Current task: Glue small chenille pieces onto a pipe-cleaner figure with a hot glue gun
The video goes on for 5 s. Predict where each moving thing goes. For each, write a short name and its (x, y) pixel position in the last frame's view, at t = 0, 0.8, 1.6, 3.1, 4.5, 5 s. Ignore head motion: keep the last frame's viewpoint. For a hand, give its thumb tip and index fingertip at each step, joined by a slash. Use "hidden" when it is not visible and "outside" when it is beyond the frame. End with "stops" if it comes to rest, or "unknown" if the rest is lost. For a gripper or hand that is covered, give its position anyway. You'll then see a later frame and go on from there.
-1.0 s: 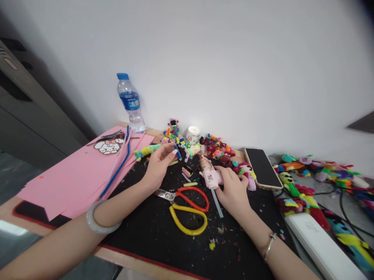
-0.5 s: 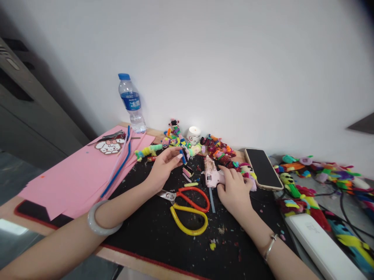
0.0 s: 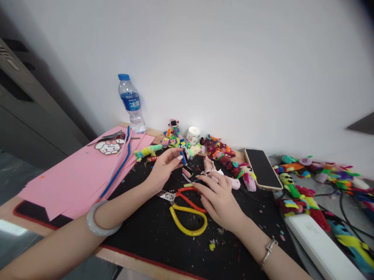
blue pipe-cleaner figure: (183, 157) (185, 159) (185, 159) (201, 185) (199, 180) (200, 180)
short pink chenille piece: (187, 178) (187, 180) (191, 194) (203, 180) (200, 176) (201, 176)
left hand: (184, 157)/(184, 151) (186, 158)/(186, 152) (186, 159)/(186, 153) (199, 185)/(195, 177) (196, 179)/(192, 172) (196, 179)/(192, 171)
right hand: (204, 193)/(195, 184) (196, 197)/(190, 187) (197, 195)/(196, 194) (213, 188)/(207, 183) (211, 191)/(204, 181) (212, 192)/(207, 180)

